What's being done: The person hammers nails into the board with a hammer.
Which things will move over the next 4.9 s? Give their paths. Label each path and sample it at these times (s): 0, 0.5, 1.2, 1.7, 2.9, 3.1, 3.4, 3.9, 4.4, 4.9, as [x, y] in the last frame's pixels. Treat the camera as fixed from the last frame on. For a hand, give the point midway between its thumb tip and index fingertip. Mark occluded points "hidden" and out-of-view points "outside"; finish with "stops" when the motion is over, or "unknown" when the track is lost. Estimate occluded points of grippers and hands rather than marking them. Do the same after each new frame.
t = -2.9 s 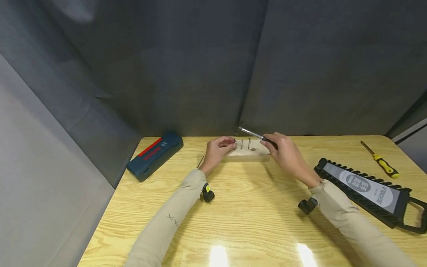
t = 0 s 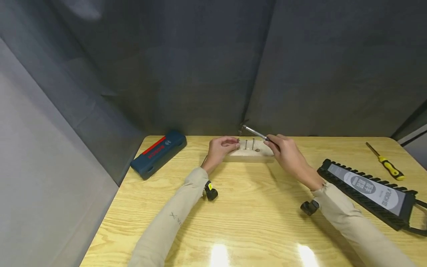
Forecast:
small claw hammer with black grip: [260, 135] [258, 138] [264, 130] [260, 135] [260, 134] [257, 139] [259, 134] [260, 136] [261, 137] [270, 120]

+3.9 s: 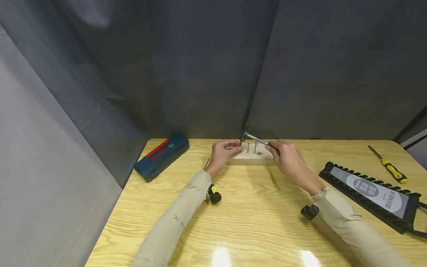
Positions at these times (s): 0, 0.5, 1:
small claw hammer with black grip: [262, 138] [263, 140] [271, 122]

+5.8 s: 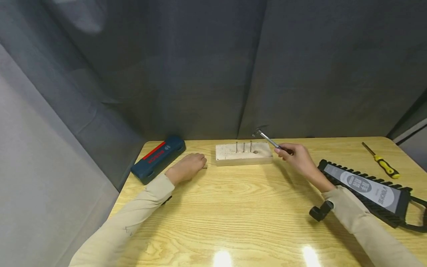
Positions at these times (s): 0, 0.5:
metal nail: [206, 159] [210, 151]
left hand: [210, 165] [218, 151]

